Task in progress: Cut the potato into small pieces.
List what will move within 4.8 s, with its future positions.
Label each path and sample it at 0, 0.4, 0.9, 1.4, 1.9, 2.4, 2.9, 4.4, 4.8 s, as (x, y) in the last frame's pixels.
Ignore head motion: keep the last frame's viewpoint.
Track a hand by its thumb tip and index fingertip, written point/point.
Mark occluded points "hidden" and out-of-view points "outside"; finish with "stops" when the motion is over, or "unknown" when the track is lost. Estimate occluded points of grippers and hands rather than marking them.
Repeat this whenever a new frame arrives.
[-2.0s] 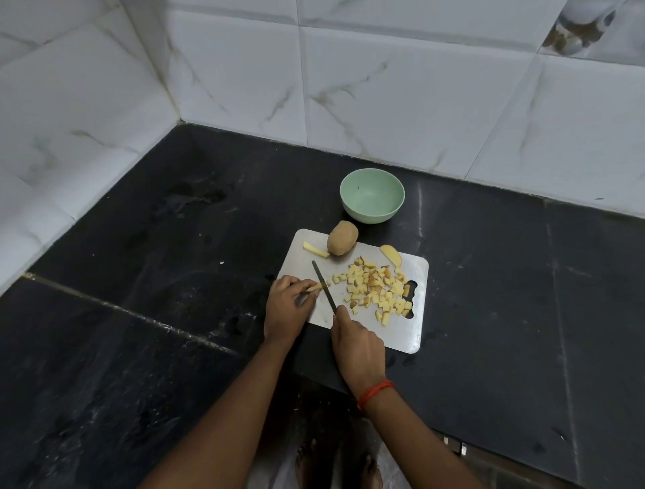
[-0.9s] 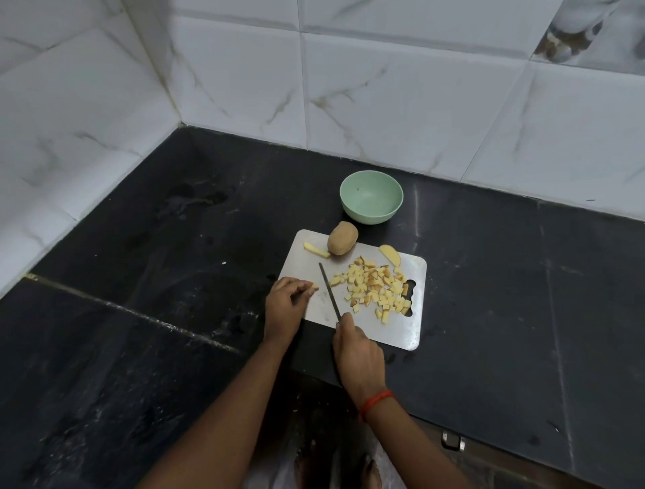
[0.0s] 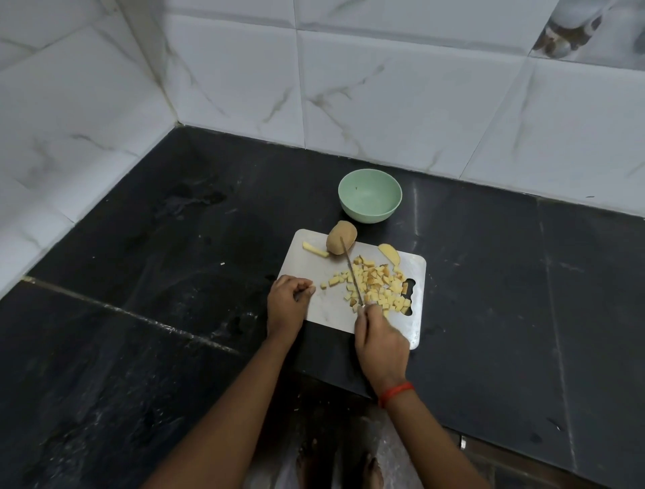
kitchen knife: (355, 280) (370, 277) (369, 277) (342, 282) (331, 284) (338, 293) (332, 298) (329, 291) (332, 303)
pale potato strip: (310, 289) (347, 282) hidden hidden hidden hidden hidden hidden hidden
pale potato strip: (315, 250) (315, 250) (321, 255) (317, 285) stops
left hand: (311, 288)/(310, 284) (348, 284)/(346, 275) (318, 255)/(323, 252) (317, 288)/(314, 280) stops
right hand: (364, 310)/(367, 321) (380, 305)/(382, 315) (378, 304)/(381, 314) (354, 310)/(358, 315) (338, 311)/(344, 310) (345, 324)/(350, 326) (341, 339)/(346, 337) (338, 322)/(344, 325) (342, 342)/(347, 342)

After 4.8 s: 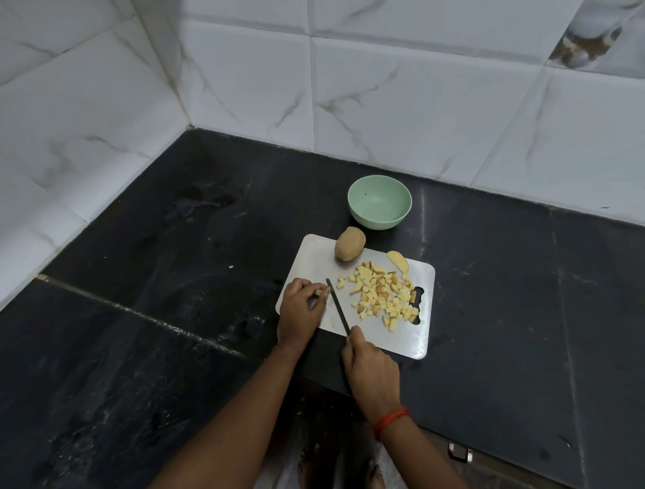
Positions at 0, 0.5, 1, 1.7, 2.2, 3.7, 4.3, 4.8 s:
kitchen knife: (340, 310) (335, 301) (346, 304) (336, 310) (339, 304) (419, 286) (416, 288) (365, 298)
potato slice with skin: (398, 261) (398, 261) (398, 261) (398, 261) (398, 261) (359, 259) (315, 297) (330, 294)
left hand: (327, 291)/(324, 288) (325, 294)/(324, 289) (323, 298)/(321, 288) (323, 292)/(322, 288) (325, 292)/(323, 289) (356, 256)/(357, 250) (306, 293)/(297, 281) (331, 297)/(327, 277)
right hand: (348, 349)/(354, 350) (344, 330)/(349, 335) (348, 345)/(355, 347) (347, 355)/(352, 351) (349, 337)/(356, 343) (416, 312)/(416, 319) (415, 312)/(416, 319) (370, 327)/(372, 328)

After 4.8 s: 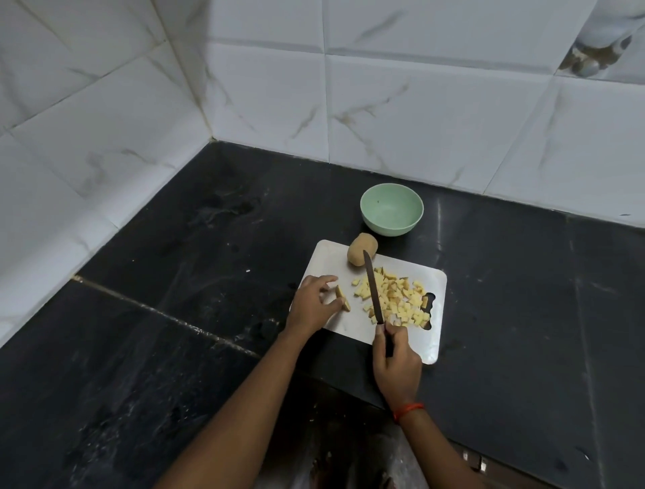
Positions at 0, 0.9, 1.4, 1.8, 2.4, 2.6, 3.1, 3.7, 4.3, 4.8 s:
kitchen knife: (376, 301) (381, 301) (347, 297) (340, 294) (338, 294) (337, 292) (337, 292) (349, 298) (333, 289) (344, 306)
potato slice with skin: (342, 298) (323, 300) (337, 298) (337, 299) (337, 298) (337, 298) (336, 296) stops
left hand: (343, 301)/(339, 282) (323, 300)/(317, 285) (333, 306)/(332, 301) stops
right hand: (381, 330)/(382, 332) (385, 327)/(387, 335) (355, 322)/(360, 330) (351, 319)/(356, 325) (351, 325)/(351, 316) (351, 323)/(351, 315) (354, 322)/(350, 308) (357, 326)/(362, 325) (348, 319)/(346, 305) (362, 337)/(359, 327)

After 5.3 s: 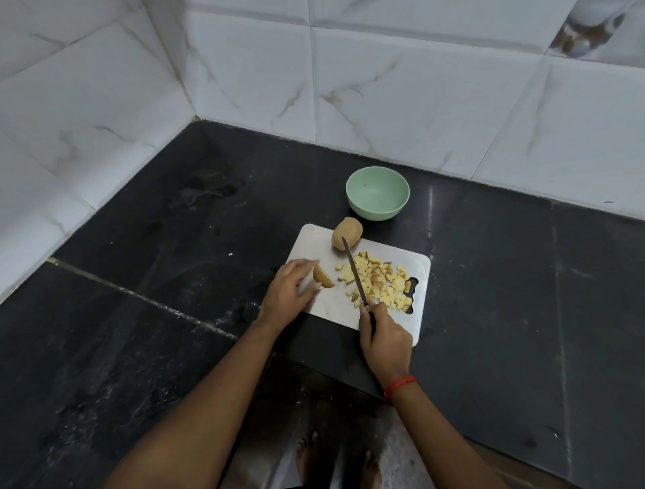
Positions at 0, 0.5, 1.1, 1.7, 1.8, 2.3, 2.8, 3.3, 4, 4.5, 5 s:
kitchen knife: (359, 284) (358, 282) (359, 285) (358, 284) (359, 284) (338, 302) (334, 300) (344, 308) (355, 296) (367, 286) (369, 285)
potato slice with skin: (322, 276) (321, 266) (321, 256) (321, 251) (320, 249) (317, 250) (317, 250) (317, 250) (317, 250) (320, 247) (324, 249)
small potato sliver with skin: hidden hidden hidden (318, 263) (319, 262) (323, 286) (323, 287) (322, 286) (334, 284) hidden hidden
left hand: (318, 284)/(316, 261) (326, 265)/(316, 263) (321, 251)/(318, 249) (318, 251)/(321, 245) (319, 254)/(316, 248) (323, 286)/(322, 286) (321, 288)/(320, 286) (319, 289)/(318, 284) (329, 285)/(329, 284) (316, 255)/(318, 244) (318, 255)/(320, 250)
right hand: (366, 307)/(370, 318) (366, 308)/(370, 317) (367, 309)/(371, 318) (367, 309)/(371, 314) (367, 309)/(371, 313) (347, 330)/(354, 340) (344, 327)/(350, 334) (350, 352)/(357, 353) (358, 322)/(363, 336) (372, 309)/(376, 320) (373, 308)/(377, 320)

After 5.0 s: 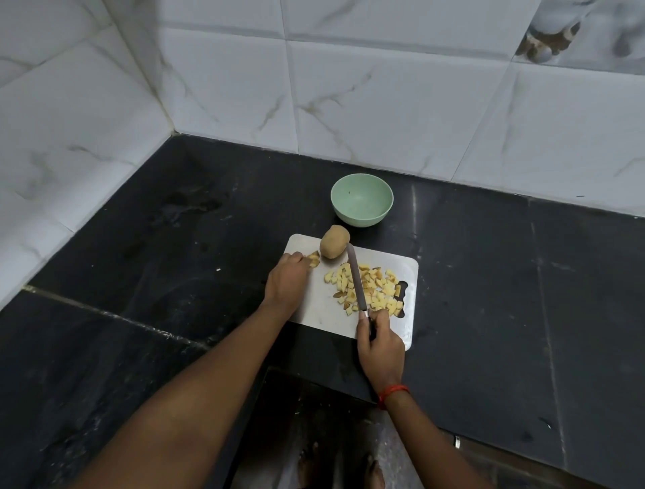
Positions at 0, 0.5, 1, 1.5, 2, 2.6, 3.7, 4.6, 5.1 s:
kitchen knife: (360, 292) (343, 297) (326, 302) (330, 310) (326, 309) (327, 312) (360, 294) (343, 300) (329, 298)
potato slice with skin: (312, 258) (306, 260) (306, 260) (306, 260) (306, 260) (306, 260) (306, 260) (313, 295) (312, 294)
left hand: (307, 265)/(309, 259) (314, 295)/(309, 286) (313, 298)/(309, 302) (315, 296)/(310, 300) (314, 296)/(311, 300) (312, 295)/(309, 298) (325, 279)/(323, 271) (313, 298)/(310, 296) (313, 293)/(308, 289)
right hand: (365, 315)/(370, 327) (353, 323)/(358, 330) (337, 336)/(343, 337) (338, 349)/(345, 349) (338, 354)/(342, 347) (336, 342)/(344, 348) (366, 321)/(373, 330) (353, 325)/(360, 337) (340, 323)/(347, 335)

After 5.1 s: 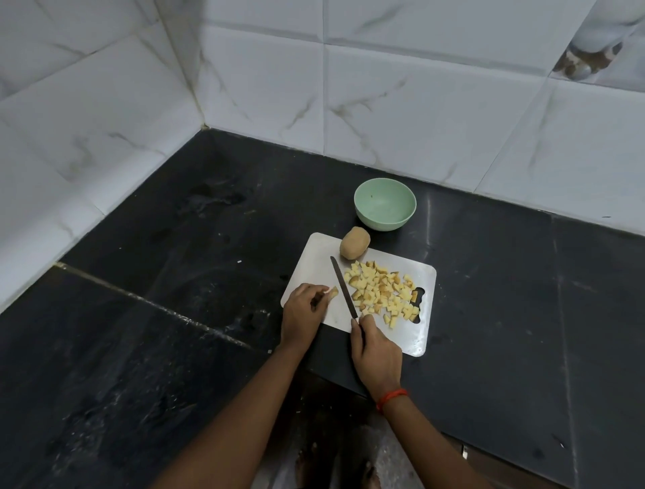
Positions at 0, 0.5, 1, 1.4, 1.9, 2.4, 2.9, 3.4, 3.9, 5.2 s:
kitchen knife: (348, 297) (340, 297) (333, 286) (343, 309) (343, 306) (335, 297) (337, 298) (337, 302) (347, 308) (339, 304)
right hand: (357, 323)/(363, 335) (351, 321)/(358, 329) (349, 334)/(350, 319) (356, 353)/(361, 350) (349, 341)/(359, 346) (345, 335)/(350, 337) (345, 330)/(353, 334) (344, 337)/(351, 338) (349, 348)/(357, 349) (345, 335)/(354, 337)

